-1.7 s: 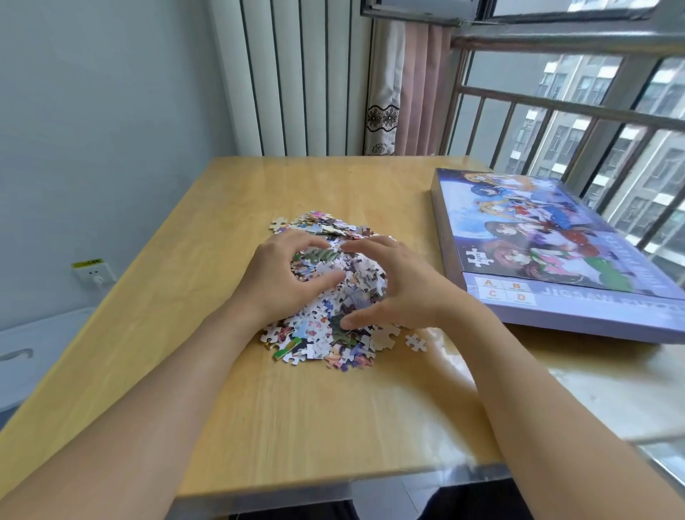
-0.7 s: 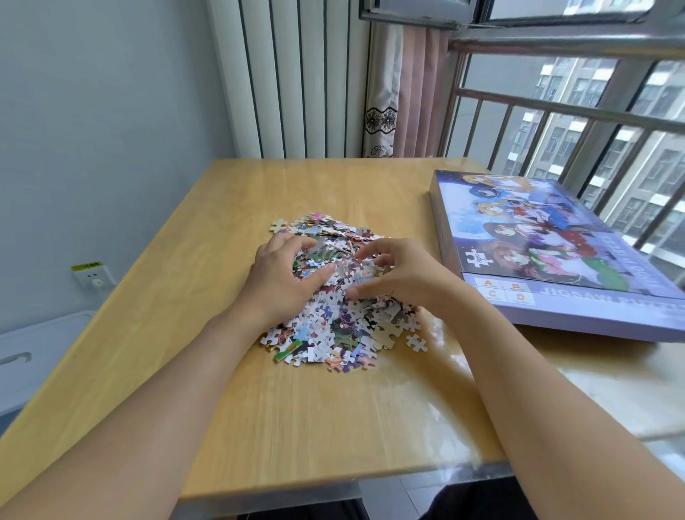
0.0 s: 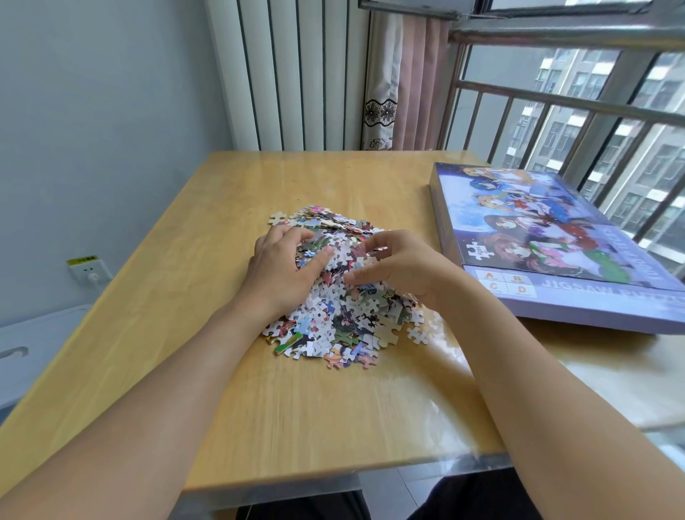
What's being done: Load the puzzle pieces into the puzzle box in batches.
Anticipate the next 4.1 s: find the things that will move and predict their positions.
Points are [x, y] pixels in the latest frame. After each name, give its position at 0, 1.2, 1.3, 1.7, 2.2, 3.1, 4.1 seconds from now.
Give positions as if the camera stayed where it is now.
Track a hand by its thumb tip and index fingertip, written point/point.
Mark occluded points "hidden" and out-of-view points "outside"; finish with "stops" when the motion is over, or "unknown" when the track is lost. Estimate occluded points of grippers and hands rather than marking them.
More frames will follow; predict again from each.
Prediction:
purple puzzle box: [539, 238] [539, 238] [539, 238] [539, 238] [586, 201] [636, 137] [571, 231]
handful of puzzle pieces: [359, 261] [420, 228] [438, 223] [518, 237] [620, 234] hidden hidden
left hand: [328, 245]/[314, 234] [359, 238]/[361, 210] [391, 246]/[394, 208] [489, 331]/[485, 251] [538, 163]/[536, 177] [592, 88]/[575, 111] [309, 231]/[286, 232]
right hand: [340, 281]/[355, 260] [403, 215]/[409, 214] [424, 209]/[422, 213] [501, 215]/[496, 223] [608, 214]/[584, 220] outside/[640, 119] [392, 337]/[419, 293]

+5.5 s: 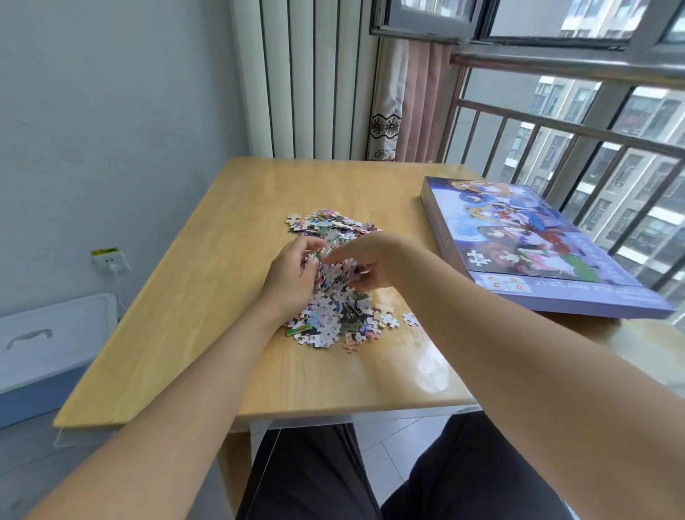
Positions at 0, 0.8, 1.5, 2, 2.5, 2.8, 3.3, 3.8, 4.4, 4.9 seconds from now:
purple puzzle box: [522, 243] [522, 243] [522, 243] [545, 226] [570, 202] [577, 194] [583, 180] [565, 178] [563, 143] [543, 211]
handful of puzzle pieces: [342, 273] [399, 254] [480, 240] [575, 233] [586, 227] [588, 213] [564, 200] [549, 198] hidden hidden
left hand: [312, 254]/[324, 242] [318, 256]/[327, 246] [443, 302]/[439, 256] [483, 251]/[478, 252] [514, 179]/[511, 185] [521, 170]/[527, 172] [538, 148]/[524, 164] [532, 143]/[528, 156] [532, 66]/[509, 79] [513, 182]/[504, 180]
right hand: [322, 264]/[344, 262] [387, 249]/[403, 245] [465, 235]/[469, 237] [550, 225]/[558, 220] [558, 227]/[554, 235] [567, 211]/[558, 220] [577, 198]/[558, 193] [578, 208]/[580, 197] [627, 152]/[609, 164] [579, 242]/[566, 245]

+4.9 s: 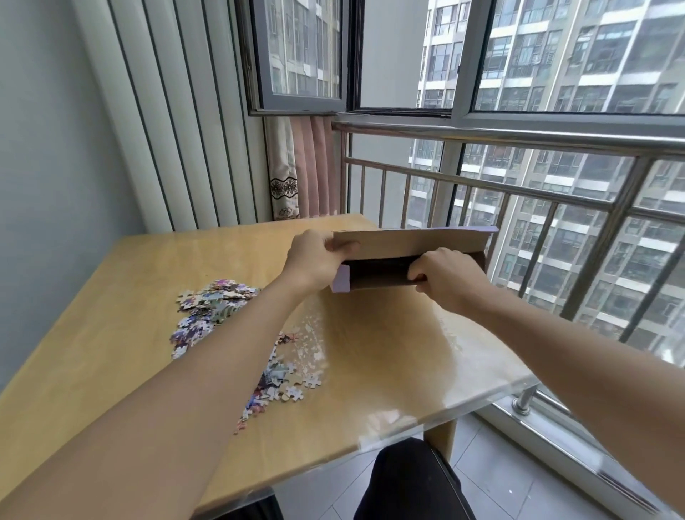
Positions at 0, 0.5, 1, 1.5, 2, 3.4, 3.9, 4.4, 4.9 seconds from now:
purple puzzle box: [407, 255] [385, 280] stops
pile of puzzle pieces: [230, 338] [230, 338] [217, 360] [221, 364] [227, 360] [213, 359] stops
handful of puzzle pieces: hidden hidden hidden hidden hidden [229, 310] [239, 307] [256, 276] [261, 288]
left hand: [358, 244]/[354, 242] [326, 318]/[333, 300] [209, 353]/[156, 356] [217, 318]/[207, 316] [182, 292]/[178, 286] [228, 323]/[225, 302] [222, 302]/[220, 294] [220, 297]/[221, 293] [219, 300]/[215, 291]
right hand: [422, 282]/[415, 286] [330, 355]/[323, 324] [246, 382]/[271, 348] [232, 292]/[263, 277] [193, 295]/[209, 282] [241, 316]/[236, 296] [252, 309]/[242, 297] [247, 290]/[261, 276] [255, 285]/[251, 291]

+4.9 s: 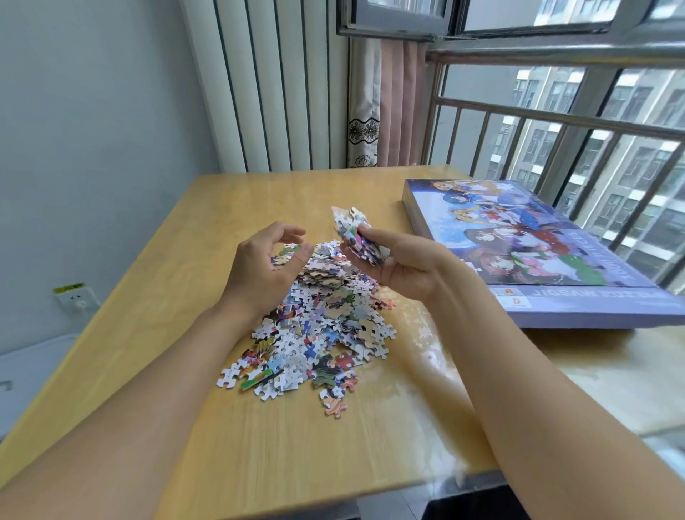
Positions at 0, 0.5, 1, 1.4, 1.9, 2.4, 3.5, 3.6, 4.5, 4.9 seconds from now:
purple puzzle box: [518, 249] [518, 249] [530, 203] [537, 185] [546, 173] [545, 178] [511, 259] stops
handful of puzzle pieces: [359, 236] [484, 234] [536, 214] [559, 208] [547, 198] [514, 206] hidden hidden hidden hidden
left hand: [309, 245]/[304, 234] [457, 328]/[446, 250] [475, 184]/[483, 181] [499, 143]/[496, 141] [509, 130]/[513, 126] [510, 136]/[524, 132] [455, 314]/[459, 285] [448, 323]/[449, 306] [426, 327]/[420, 328] [380, 347]/[384, 338]
right hand: [355, 231]/[349, 239] [482, 228]/[475, 233] [555, 209]/[521, 222] [559, 198]/[540, 216] [580, 183]/[554, 177] [575, 183]/[562, 178] [466, 365]/[458, 370] [455, 364]/[453, 371] [443, 356]/[431, 360] [395, 369]/[390, 368]

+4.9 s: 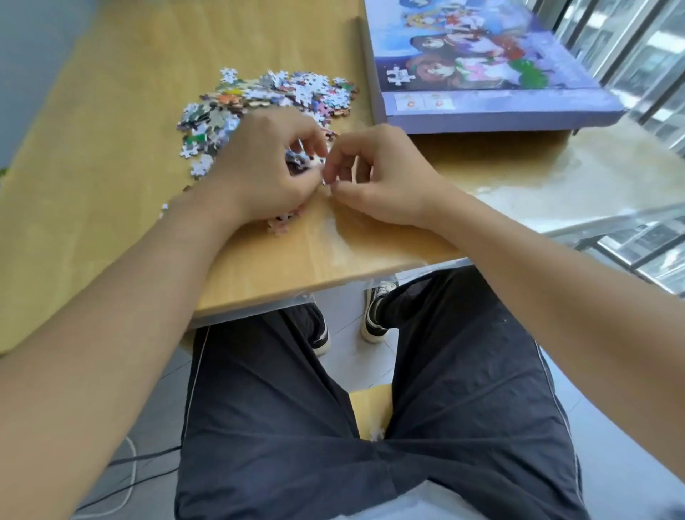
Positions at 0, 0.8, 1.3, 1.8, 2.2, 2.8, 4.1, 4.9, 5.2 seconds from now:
pile of puzzle pieces: [252, 123] [252, 123] [252, 123] [252, 123] [263, 113] [247, 110] [260, 95] stops
handful of puzzle pieces: hidden hidden hidden hidden hidden hidden [264, 134] [281, 105] [305, 78]
single puzzle piece: [378, 434] hidden hidden [398, 147] hidden hidden hidden hidden hidden
left hand: [319, 165]/[325, 157] [361, 367]/[364, 362] [363, 369]/[363, 368] [400, 205]/[391, 211] [289, 139]/[281, 92] [241, 125]/[233, 97] [245, 117]/[224, 83] [183, 10]/[247, 24] [218, 9]/[244, 8]
right hand: [335, 185]/[331, 186] [382, 422]/[383, 405] [378, 412]/[377, 406] [378, 180]/[381, 173] [298, 156]/[300, 101] [283, 156]/[284, 120] [227, 115]/[267, 120] [259, 89]/[268, 94] [300, 61]/[298, 67]

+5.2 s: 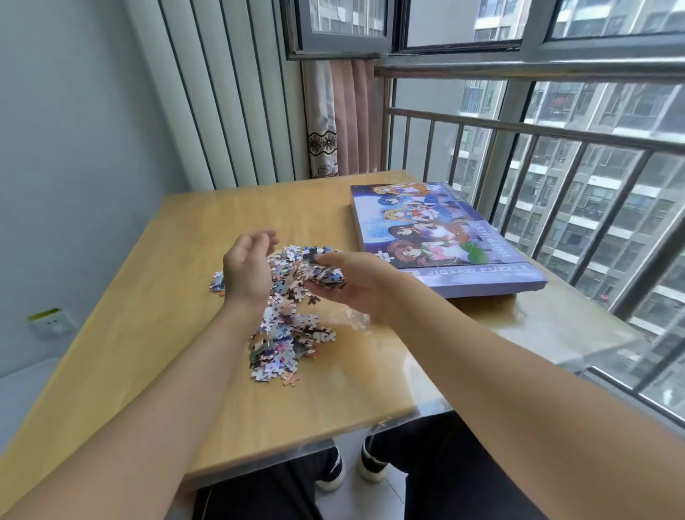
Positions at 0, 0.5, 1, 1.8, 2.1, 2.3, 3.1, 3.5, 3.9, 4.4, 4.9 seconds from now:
purple puzzle box: [433, 236] [433, 236] [434, 228] [450, 178] [449, 177] [444, 173] [437, 165] [431, 165] [435, 220] [429, 235] [431, 229]
handful of puzzle pieces: [315, 270] [347, 270] [413, 257] [446, 203] [443, 199] [432, 192] [420, 256] stops
left hand: [260, 235]/[277, 234] [332, 290]/[339, 249] [379, 261]/[383, 276] [385, 162]/[389, 157] [385, 162]/[388, 156] [381, 156]/[384, 150] [372, 150]/[377, 145] [366, 150]/[371, 145] [398, 226]/[396, 224] [393, 240]/[393, 239] [387, 233]/[387, 227]
right hand: [312, 262]/[311, 265] [349, 261]/[342, 262] [406, 248]/[393, 246] [431, 197]/[421, 207] [428, 192]/[425, 194] [419, 191]/[420, 193] [429, 194]/[435, 183] [432, 187]/[418, 174] [432, 372]/[451, 286] [416, 412]/[412, 308] [332, 341]/[357, 291]

